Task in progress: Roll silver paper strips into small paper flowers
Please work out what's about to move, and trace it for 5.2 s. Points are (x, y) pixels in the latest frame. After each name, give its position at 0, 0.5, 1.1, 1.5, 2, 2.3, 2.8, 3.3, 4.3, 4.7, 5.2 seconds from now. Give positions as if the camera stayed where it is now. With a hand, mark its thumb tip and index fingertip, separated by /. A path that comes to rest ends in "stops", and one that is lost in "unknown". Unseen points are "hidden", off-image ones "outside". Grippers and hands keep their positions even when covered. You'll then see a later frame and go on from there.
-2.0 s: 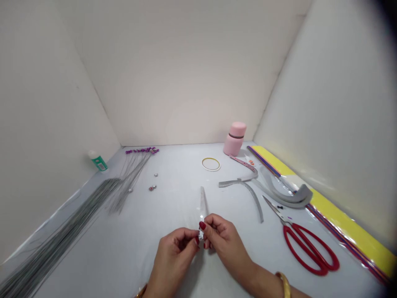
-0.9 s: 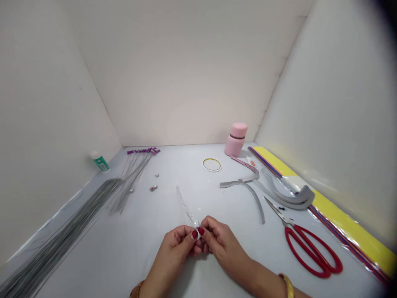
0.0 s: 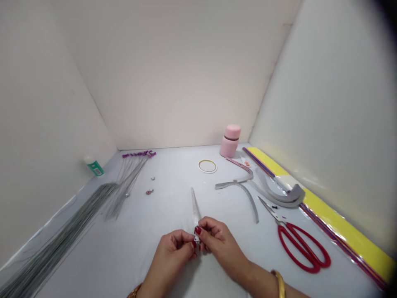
silver paper strip: (196, 215) (195, 215) (197, 214) (197, 214) (200, 214) (197, 212) (176, 236) (197, 240) (188, 241) (189, 249) (194, 234)
left hand: (198, 244)/(199, 247) (193, 241)/(197, 248) (196, 236)/(193, 240) (197, 234)/(193, 230) (195, 231)/(190, 225) (190, 232)/(190, 219) (191, 232)/(192, 238) (196, 234)/(198, 249) (193, 224)/(196, 242) (196, 234)/(199, 229) (196, 231)/(191, 247)
right hand: (196, 228)/(198, 236) (197, 223)/(199, 234) (196, 224)/(199, 233) (194, 226)/(198, 233) (196, 230)/(198, 239) (199, 228)/(200, 240) (197, 236)/(196, 240) (199, 235)/(201, 242) (196, 232)/(198, 244) stops

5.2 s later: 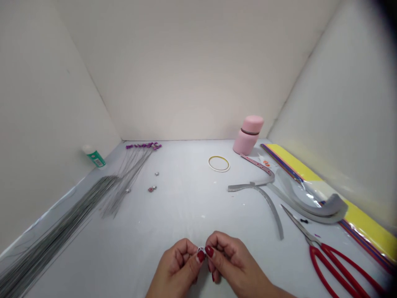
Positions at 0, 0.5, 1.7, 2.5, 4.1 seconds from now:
silver paper strip: (202, 250) (201, 253) (196, 259) (197, 259) (176, 235)
left hand: (206, 249)/(198, 266) (207, 255)/(204, 258) (196, 238)/(197, 262) (200, 245)/(197, 265) unknown
right hand: (205, 248)/(208, 259) (204, 254)/(207, 266) (202, 255)/(206, 272) (201, 257)/(202, 269) (207, 244)/(208, 258)

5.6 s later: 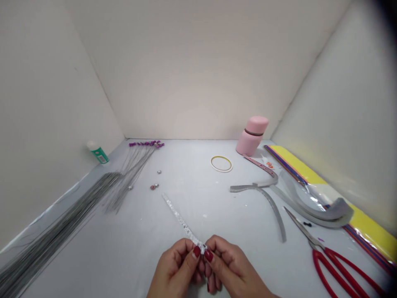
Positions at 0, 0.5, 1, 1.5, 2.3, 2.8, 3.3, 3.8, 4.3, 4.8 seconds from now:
silver paper strip: (185, 226) (184, 224) (190, 224) (199, 226) (202, 250) (203, 253) (200, 254) (203, 252) (202, 250) (213, 278)
left hand: (201, 247)/(202, 266) (204, 249)/(201, 266) (199, 255)/(204, 249) (202, 252)/(206, 256) (203, 248)/(198, 251) (204, 249)/(203, 251) (201, 245)/(198, 249) (200, 249)/(199, 252) (202, 248)/(199, 250) (194, 257)/(204, 256)
right hand: (205, 250)/(206, 266) (206, 252)/(206, 264) (207, 250)/(205, 260) (206, 249)/(205, 259) (202, 254)/(203, 267) (202, 254)/(204, 266) (199, 258)/(201, 269) (200, 255)/(202, 266) (201, 253)/(200, 268) (207, 252)/(202, 267)

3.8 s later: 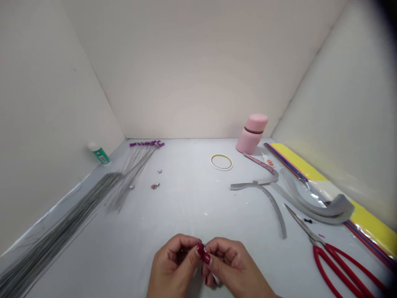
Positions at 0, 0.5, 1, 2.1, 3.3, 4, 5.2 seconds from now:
silver paper strip: (204, 249) (203, 247) (214, 273) (210, 272) (209, 265) (213, 266) (215, 291)
left hand: (201, 245)/(200, 248) (203, 245)/(200, 247) (195, 253)/(205, 252) (202, 243)/(205, 252) (202, 249)/(211, 250) (204, 252)/(207, 251) (203, 244)/(201, 244)
right hand: (200, 251)/(203, 263) (202, 249)/(201, 264) (208, 249)/(203, 264) (201, 249)/(203, 267) (207, 241)/(205, 261) (206, 244)/(206, 260) (202, 248)/(205, 259)

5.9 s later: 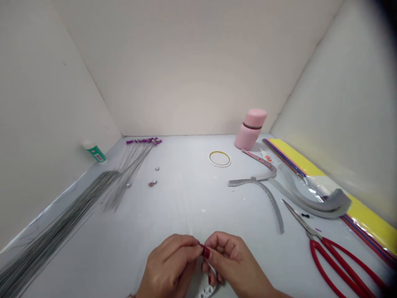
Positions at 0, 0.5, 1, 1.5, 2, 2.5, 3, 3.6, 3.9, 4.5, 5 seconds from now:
silver paper strip: (212, 271) (210, 268) (208, 267) (204, 271) (202, 271) (203, 267) (208, 269) (213, 272) (215, 271) (211, 272) (210, 272)
left hand: (193, 256)/(205, 256) (193, 254)/(206, 251) (197, 247)/(203, 243) (199, 240)/(201, 248) (196, 250)/(206, 248) (195, 244)/(205, 242) (204, 247)/(203, 235) (193, 250)/(201, 246) (194, 253)/(209, 243) (197, 239)/(199, 243) (193, 250)/(206, 244)
right hand: (202, 243)/(205, 257) (200, 246)/(201, 254) (199, 246)/(200, 255) (196, 250)/(197, 254) (201, 247)/(200, 258) (203, 242)/(197, 250) (203, 244)/(202, 235) (200, 248)/(200, 261) (206, 243)/(202, 259) (200, 248)/(200, 259) (199, 251)/(198, 257)

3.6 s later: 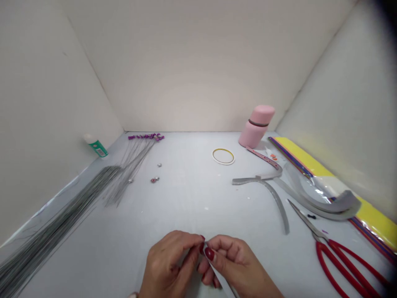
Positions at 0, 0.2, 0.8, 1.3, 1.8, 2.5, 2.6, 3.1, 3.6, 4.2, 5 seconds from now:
silver paper strip: (217, 272) (220, 271) (215, 272) (214, 271) (213, 268) (206, 247) (205, 247) (205, 248) (220, 270) (216, 264) (208, 264)
left hand: (196, 248)/(206, 245) (198, 252)/(214, 243) (200, 237)/(202, 241) (196, 249)/(210, 243) (200, 237)/(204, 240) (206, 241)/(207, 248) (206, 243)/(206, 245) (204, 240)/(205, 242) (197, 251)/(208, 249) (205, 246)/(211, 240) (200, 251)/(213, 245)
right hand: (204, 247)/(204, 260) (211, 242)/(206, 258) (204, 247)/(203, 258) (203, 251)/(201, 256) (207, 243)/(201, 254) (204, 246)/(208, 258) (206, 246)/(209, 258) (207, 244)/(206, 256) (209, 242)/(204, 256) (209, 242)/(205, 251) (206, 243)/(204, 254)

